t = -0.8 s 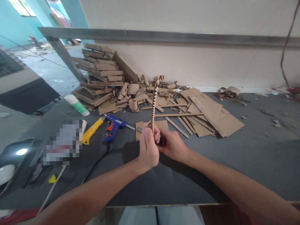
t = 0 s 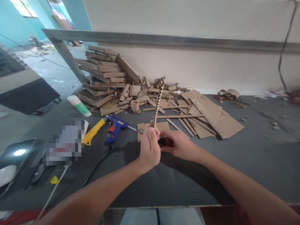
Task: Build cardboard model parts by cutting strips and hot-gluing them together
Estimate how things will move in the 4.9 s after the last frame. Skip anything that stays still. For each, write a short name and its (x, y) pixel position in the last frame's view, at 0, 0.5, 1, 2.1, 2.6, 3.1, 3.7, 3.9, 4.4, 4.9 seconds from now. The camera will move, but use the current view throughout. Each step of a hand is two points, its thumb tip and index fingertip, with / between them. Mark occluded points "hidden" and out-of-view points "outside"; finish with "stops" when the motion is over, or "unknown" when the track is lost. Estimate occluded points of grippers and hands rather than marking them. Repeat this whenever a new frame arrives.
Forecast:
bundle of short cardboard strips: (152, 126) (165, 133) (165, 135) (134, 131) (136, 132) (137, 133) stops
black and blue utility knife: (163, 142) (163, 142) (163, 142) (174, 137) (165, 135) (164, 136) (164, 136) (164, 136) (164, 138) (165, 138)
corrugated cardboard strip: (158, 103) (183, 129) (181, 132) (155, 112) (157, 111) (158, 113) (160, 114) (160, 114) (159, 117) (163, 124)
left hand: (150, 128)/(157, 138) (167, 133)/(161, 147) (162, 139)/(160, 142) (146, 124)/(141, 128) (148, 126)/(144, 130) (148, 126)/(145, 131) (149, 128)/(146, 131) (148, 128)/(145, 131) (150, 130)/(145, 132) (152, 130)/(147, 133)
right hand: (159, 149)/(157, 142) (166, 136)/(166, 133) (167, 137)/(167, 133) (172, 133)/(173, 139) (165, 137)/(165, 141) (165, 139)/(162, 137) (165, 138)/(158, 129) (164, 138)/(158, 129) (165, 138)/(157, 131) (166, 139)/(158, 132)

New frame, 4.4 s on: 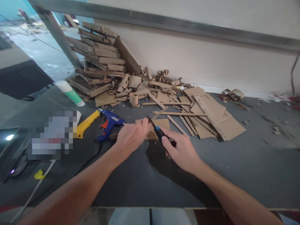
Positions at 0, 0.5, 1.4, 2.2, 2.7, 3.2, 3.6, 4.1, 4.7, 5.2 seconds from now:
bundle of short cardboard strips: (134, 129) (135, 130) (135, 127) (147, 122) (139, 112) (145, 131) (151, 127) (142, 127) (146, 131) (148, 132)
black and blue utility knife: (164, 137) (165, 137) (165, 137) (163, 144) stops
corrugated cardboard strip: (159, 113) (163, 121) (164, 116) stops
long corrugated cardboard strip: (181, 114) (181, 114) (181, 114) (180, 113) (184, 103) (230, 108) (190, 117) (151, 96) (156, 107) (167, 111)
left hand: (148, 126)/(143, 128) (150, 127)/(144, 129) (149, 121)/(143, 125) (150, 123)/(152, 120) (143, 111)/(147, 117) (153, 114)/(157, 125) (166, 139)/(157, 134) (158, 123)/(150, 133) (166, 137)/(154, 137) (163, 135)/(155, 130)
right hand: (164, 137)/(156, 128) (165, 137)/(157, 129) (164, 138)/(158, 141) (179, 118)/(175, 117) (194, 109)/(187, 111) (207, 117)/(193, 126) (173, 135)/(165, 151) (150, 144)/(152, 152) (151, 133)/(153, 129) (153, 131)/(153, 129)

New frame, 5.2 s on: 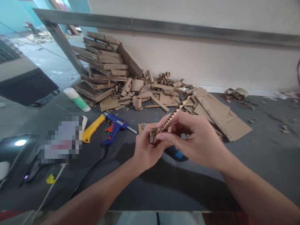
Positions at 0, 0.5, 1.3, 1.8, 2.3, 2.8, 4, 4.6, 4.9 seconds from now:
bundle of short cardboard strips: (153, 135) (154, 138) (154, 136) (154, 134) (154, 132) (161, 128) (160, 132) (158, 134) (159, 131)
long corrugated cardboard strip: (172, 114) (177, 117) (173, 110) (160, 108) (168, 101) (175, 96) (175, 102) (176, 102) (178, 100)
left hand: (169, 138)/(160, 133) (165, 138)/(157, 144) (167, 138)/(159, 140) unknown
right hand: (160, 135)/(160, 133) (160, 139)/(162, 140) (162, 136)/(166, 138) (151, 142)/(154, 134) (155, 133)/(158, 137) (160, 125)/(167, 127) (159, 136)/(162, 136) (158, 135)/(164, 137) (157, 134)/(168, 138)

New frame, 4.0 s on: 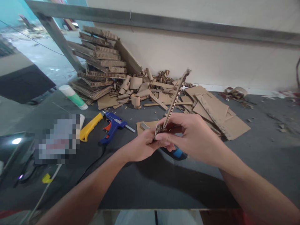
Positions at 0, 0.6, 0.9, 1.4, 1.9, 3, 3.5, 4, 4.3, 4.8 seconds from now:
bundle of short cardboard strips: (159, 131) (156, 133) (158, 130) (152, 124) (144, 121) (144, 131) (141, 134) (139, 135) (137, 136) (137, 138)
black and blue utility knife: (174, 153) (174, 153) (174, 153) (174, 153) (183, 144) (170, 147) stops
long corrugated cardboard strip: (174, 100) (175, 101) (177, 98) (164, 114) (160, 109) (161, 120) (161, 120) (161, 119) (160, 120) (162, 125)
left hand: (174, 145)/(173, 151) (172, 142)/(166, 121) (166, 136)/(165, 124) (159, 126)/(155, 126) (151, 123)/(145, 125) (151, 131)/(146, 132) (150, 133)/(144, 135) (151, 132)/(145, 134) (150, 132)/(144, 134) (152, 136)/(146, 137)
right hand: (157, 135)/(161, 135) (156, 133)/(163, 136) (156, 133)/(166, 137) (167, 139)/(169, 131) (178, 144)/(177, 140) (171, 149)/(168, 147) (171, 149)/(168, 148) (168, 148)/(169, 150) stops

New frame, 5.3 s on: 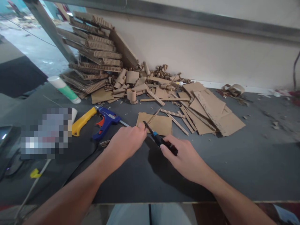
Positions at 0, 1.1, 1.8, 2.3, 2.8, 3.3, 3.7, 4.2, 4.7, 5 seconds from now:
bundle of short cardboard strips: (129, 134) (143, 124) (135, 121) (129, 120) (128, 118) (132, 121) (120, 120) (126, 121) (129, 124) (129, 124)
black and blue utility knife: (163, 142) (163, 142) (163, 151) stops
long corrugated cardboard strip: (154, 116) (154, 122) stops
wide corrugated cardboard strip: hidden (191, 113) (190, 112) (190, 109) (172, 107) (139, 105) (122, 98) (129, 94) (138, 98) (152, 94)
long flat cardboard strip: (165, 99) (165, 99) (165, 99) (165, 97) (148, 167) stops
left hand: (144, 132)/(139, 134) (146, 125)/(141, 130) (147, 120)/(138, 124) (141, 120)/(136, 126) (137, 113)/(136, 122) (136, 133)/(143, 127) (143, 122)/(134, 120) (147, 120)/(137, 122) (154, 131)/(140, 125) (154, 128)/(141, 125)
right hand: (162, 146)/(165, 152) (160, 147)/(163, 146) (199, 121)/(197, 118) (197, 124)/(197, 126) unknown

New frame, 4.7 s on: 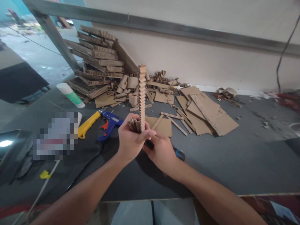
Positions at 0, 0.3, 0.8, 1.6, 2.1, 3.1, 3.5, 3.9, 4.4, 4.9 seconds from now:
bundle of short cardboard strips: (135, 125) (134, 125) (138, 123) (142, 127) (139, 126) (139, 129) (137, 125) (138, 127) (143, 132) (142, 132)
wide corrugated cardboard strip: (142, 102) (154, 99) (149, 99) (159, 98) (164, 104) (146, 101) (140, 98) (145, 99) (159, 103) (151, 104)
left hand: (157, 131)/(144, 126) (157, 128)/(145, 126) (145, 126)/(144, 121) (152, 127)/(151, 126) (146, 123)/(150, 127) (151, 127)/(149, 126) (147, 123)/(147, 122) (151, 127)/(147, 126) (161, 138)/(151, 133) (156, 134)/(150, 134)
right hand: (143, 143)/(143, 142) (145, 142)/(141, 142) (146, 142)/(142, 143) (148, 140)/(142, 142) (146, 142)/(143, 144) (142, 147)/(149, 147) (143, 143)/(150, 145) (142, 147)/(148, 148) (148, 146)/(151, 149) (145, 147)/(150, 145)

